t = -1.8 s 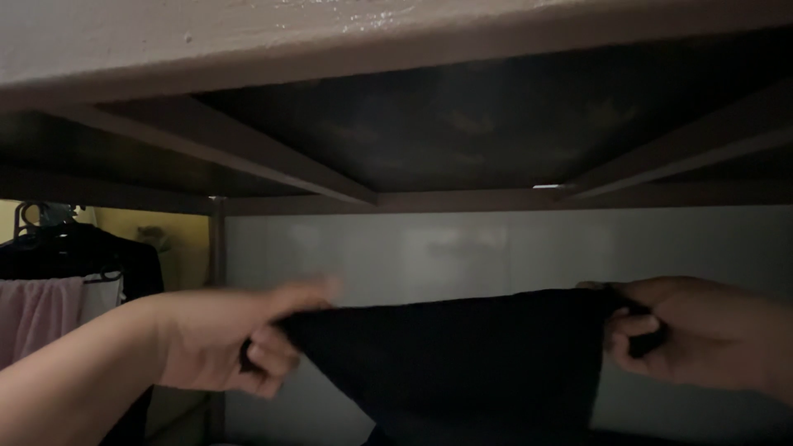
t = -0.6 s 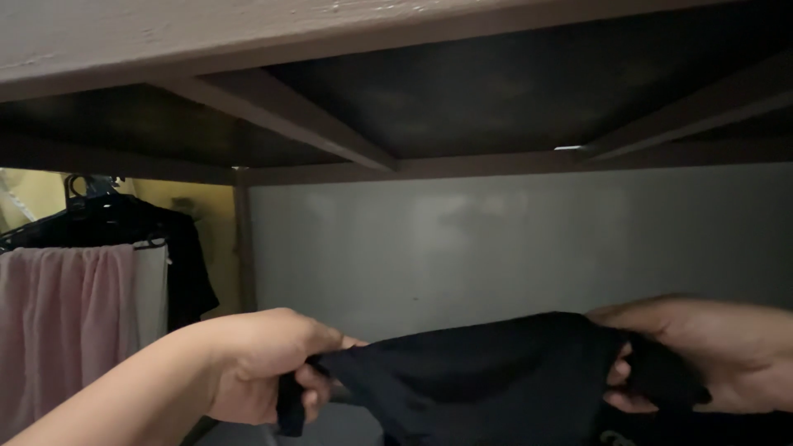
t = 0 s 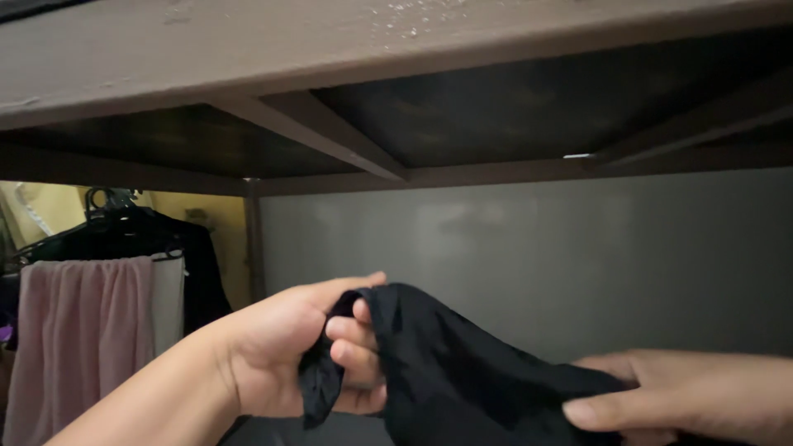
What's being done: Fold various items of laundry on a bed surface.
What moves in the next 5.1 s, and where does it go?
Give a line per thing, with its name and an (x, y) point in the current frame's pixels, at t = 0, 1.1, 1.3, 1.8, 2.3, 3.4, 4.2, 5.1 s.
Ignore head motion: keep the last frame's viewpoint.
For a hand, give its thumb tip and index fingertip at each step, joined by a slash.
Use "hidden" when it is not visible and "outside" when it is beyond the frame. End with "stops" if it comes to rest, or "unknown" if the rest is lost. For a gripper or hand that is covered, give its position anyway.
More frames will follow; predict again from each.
black underwear: (465, 372) (434, 293) (436, 292) (455, 302) (509, 276) (503, 304) (535, 324) (524, 289)
left hand: (379, 279)/(351, 311) (381, 301)/(450, 345) (395, 274)/(431, 308) (440, 269)/(454, 294) (494, 254)/(484, 281) (469, 275)/(466, 287) (514, 275)/(496, 284) (514, 281)/(486, 278)
right hand: (576, 403)/(589, 428) (453, 313)/(432, 302) (441, 321)/(427, 314) (446, 361)/(439, 333) (508, 302)/(480, 319) (524, 297)/(517, 319) (537, 274)/(511, 312) (526, 340)/(502, 357)

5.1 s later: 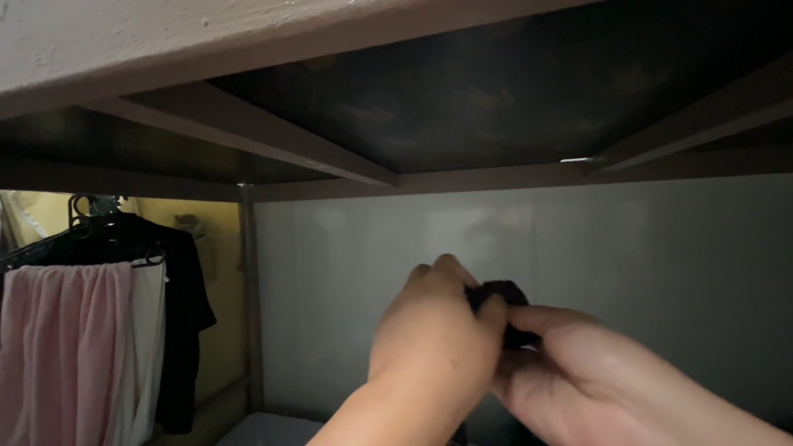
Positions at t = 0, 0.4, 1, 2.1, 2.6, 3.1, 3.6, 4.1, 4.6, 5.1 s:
black underwear: (506, 310) (536, 311) (538, 314) (528, 292) (539, 300) (520, 293) (506, 310) (528, 296) (539, 315) (533, 308)
left hand: (491, 301)/(461, 296) (545, 328)/(495, 308) (512, 318)/(496, 312) (549, 276)/(533, 311) (483, 307)/(466, 329) (462, 277)/(481, 282) (479, 284)/(505, 311) (533, 311)/(514, 270) (513, 312)/(487, 329) (467, 302)/(478, 317)
right hand: (507, 370)/(480, 388) (544, 293)/(518, 306) (545, 274)/(543, 279) (554, 302)/(522, 306) (563, 239)/(554, 260) (541, 236)/(535, 255) (510, 251)/(499, 263) (552, 299)/(524, 306) (576, 280)/(544, 294) (600, 266)/(572, 281)

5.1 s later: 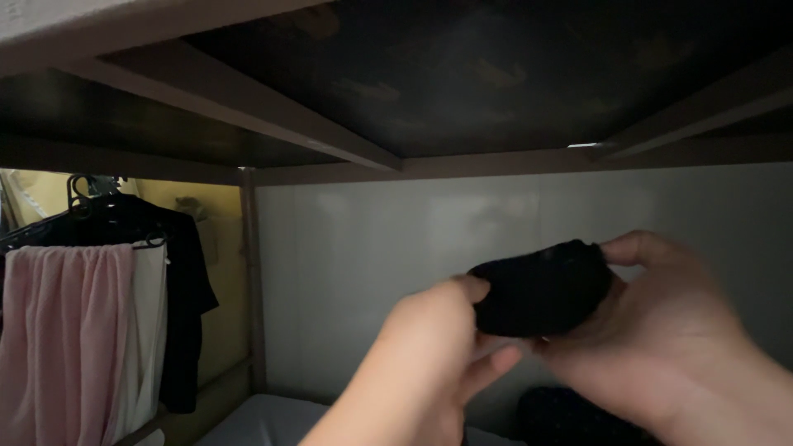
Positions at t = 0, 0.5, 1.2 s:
black underwear: (540, 290) (537, 280) (511, 267)
left hand: (474, 283)/(483, 299) (466, 270)/(518, 297) (474, 211)/(497, 252)
right hand: (610, 248)/(581, 263) (576, 242)/(555, 254) (537, 248)/(510, 265)

